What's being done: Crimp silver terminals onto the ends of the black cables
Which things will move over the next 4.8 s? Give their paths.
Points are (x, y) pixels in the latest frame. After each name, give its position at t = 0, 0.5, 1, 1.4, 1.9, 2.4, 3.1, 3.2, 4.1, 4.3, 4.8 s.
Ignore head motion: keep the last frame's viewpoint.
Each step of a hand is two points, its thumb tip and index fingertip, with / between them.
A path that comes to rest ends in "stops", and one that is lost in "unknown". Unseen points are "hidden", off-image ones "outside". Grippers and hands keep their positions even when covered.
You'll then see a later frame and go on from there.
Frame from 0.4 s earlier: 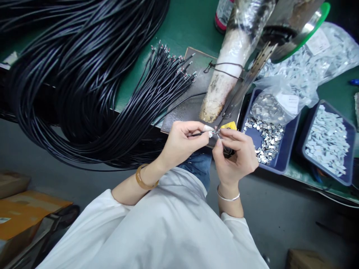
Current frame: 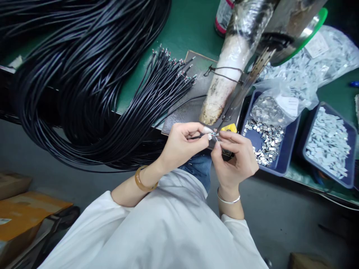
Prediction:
black cable: (197, 136) (199, 138) (199, 138) (200, 140) (200, 152) (199, 139) (200, 139) (199, 139) (202, 164) (191, 145) (171, 97)
black cable: (191, 99) (191, 99) (191, 99) (191, 99) (191, 99) (191, 99) (191, 99) (191, 99) (191, 99) (191, 99) (193, 126)
thin silver solder wire: (223, 126) (232, 122) (234, 117) (234, 119) hidden hidden (234, 120) (230, 122) (256, 109) (261, 106) (260, 96)
left hand: (214, 138)/(211, 141) (216, 140)/(213, 140) (215, 140)/(214, 141) (215, 145)/(217, 146) (214, 152)/(220, 150) (215, 140)/(215, 140) (215, 139)/(217, 139) (215, 138)/(216, 139) (205, 170)/(204, 174) (198, 151)/(198, 148) (182, 103)/(183, 103)
right hand: (216, 142)/(218, 144) (217, 142)/(219, 144) (218, 141)/(218, 142) (226, 145)/(227, 145) (217, 148)/(218, 150) (222, 145)/(226, 146) (216, 141)/(218, 142) (217, 138)/(218, 140) (293, 160)/(308, 144) (263, 142)/(265, 145) (258, 140)/(260, 141)

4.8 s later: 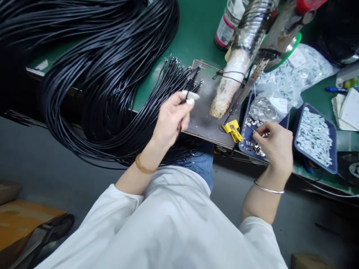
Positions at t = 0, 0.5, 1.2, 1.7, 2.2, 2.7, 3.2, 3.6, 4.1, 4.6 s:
black cable: (202, 121) (204, 145) (207, 144) (207, 141) (209, 145) (204, 138) (206, 133) stops
left hand: (198, 100)/(196, 101) (222, 146)/(218, 147) (224, 144)/(222, 144) (220, 142)/(222, 143) (219, 141)/(220, 144) (224, 138)/(217, 141) (223, 132)/(220, 136) (222, 129)/(220, 132) stops
right hand: (256, 135)/(258, 135) (254, 138)/(257, 139) (225, 141)/(225, 140) (224, 141)/(224, 139) (223, 139)/(223, 139) (233, 139)/(231, 135) (226, 138)/(227, 139) (223, 135)/(226, 135) stops

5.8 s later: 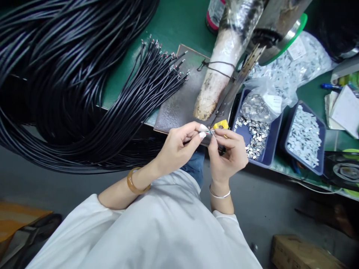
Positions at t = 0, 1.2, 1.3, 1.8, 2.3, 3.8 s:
black cable: (194, 137) (192, 139) (192, 143) (189, 147) (191, 142) (192, 159)
left hand: (206, 135)/(207, 138) (205, 140)/(209, 138) (204, 142)/(211, 139) (202, 145)/(207, 144) (205, 142)/(207, 141) (200, 160)/(203, 160)
right hand: (212, 137)/(213, 139) (217, 145)/(218, 140) (207, 144)/(208, 142) (211, 143)/(214, 135) (242, 145)/(252, 138) (234, 156)/(235, 154)

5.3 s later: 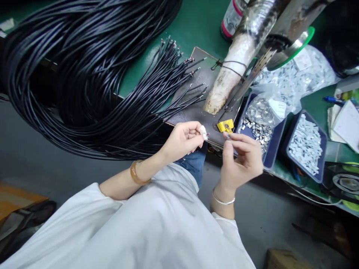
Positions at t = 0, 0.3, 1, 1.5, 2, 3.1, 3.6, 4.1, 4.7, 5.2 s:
black cable: (194, 135) (197, 136) (199, 137) (210, 140) (198, 142) (197, 132) (197, 137) stops
left hand: (209, 140)/(205, 138) (213, 139)/(210, 141) (212, 139)/(212, 143) (212, 137)/(208, 146) (213, 141)/(205, 143) (217, 136)/(207, 138) (221, 142)/(207, 143) (221, 141)/(206, 148) (221, 143)/(208, 146) (220, 140)/(207, 145)
right hand: (228, 141)/(229, 144) (216, 138)/(215, 137) (217, 140)/(217, 138) (217, 142)/(213, 138) (212, 142)/(212, 141) (222, 139)/(222, 138) (215, 140)/(215, 137) (217, 139)/(217, 138) (215, 139)/(214, 139) (214, 138)/(213, 137)

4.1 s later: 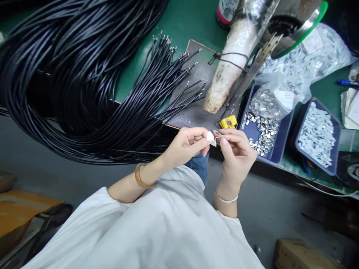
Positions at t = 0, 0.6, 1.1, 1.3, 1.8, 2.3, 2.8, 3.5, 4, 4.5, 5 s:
left hand: (225, 142)/(209, 149) (225, 143)/(211, 146) (223, 140)/(210, 145) (223, 141)/(211, 146) (218, 137)/(207, 144) (221, 141)/(216, 140) (223, 147)/(217, 144) (220, 142)/(216, 141) (223, 143)/(214, 142) (217, 144)/(213, 145) (220, 140)/(214, 143)
right hand: (220, 138)/(220, 137) (218, 139)/(217, 138) (216, 138)/(216, 137) (216, 138)/(216, 137) (215, 141)/(214, 140) (228, 144)/(232, 143) (219, 141)/(219, 139) (218, 141)/(219, 138) (226, 147)/(229, 148) (233, 149)/(235, 150) (232, 145)/(234, 147)

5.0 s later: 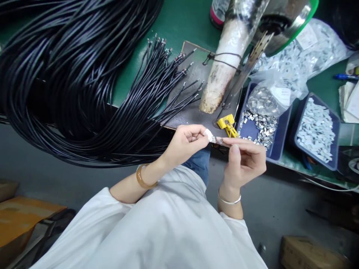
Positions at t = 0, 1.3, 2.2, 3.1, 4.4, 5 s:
black cable: (196, 137) (197, 123) (197, 127) (197, 127) (198, 128) (198, 130)
thin silver solder wire: hidden hidden hidden (231, 108) (220, 113) (228, 114)
left hand: (218, 140)/(212, 143) (213, 124)/(213, 129) (213, 128)/(212, 132) (211, 128)/(211, 131) (213, 126)/(214, 129) (213, 129)/(212, 131)
right hand: (230, 144)/(232, 146) (217, 132)/(219, 134) (217, 135)/(219, 137) (216, 134)/(217, 135) (216, 129)/(217, 129) (218, 133)/(219, 132)

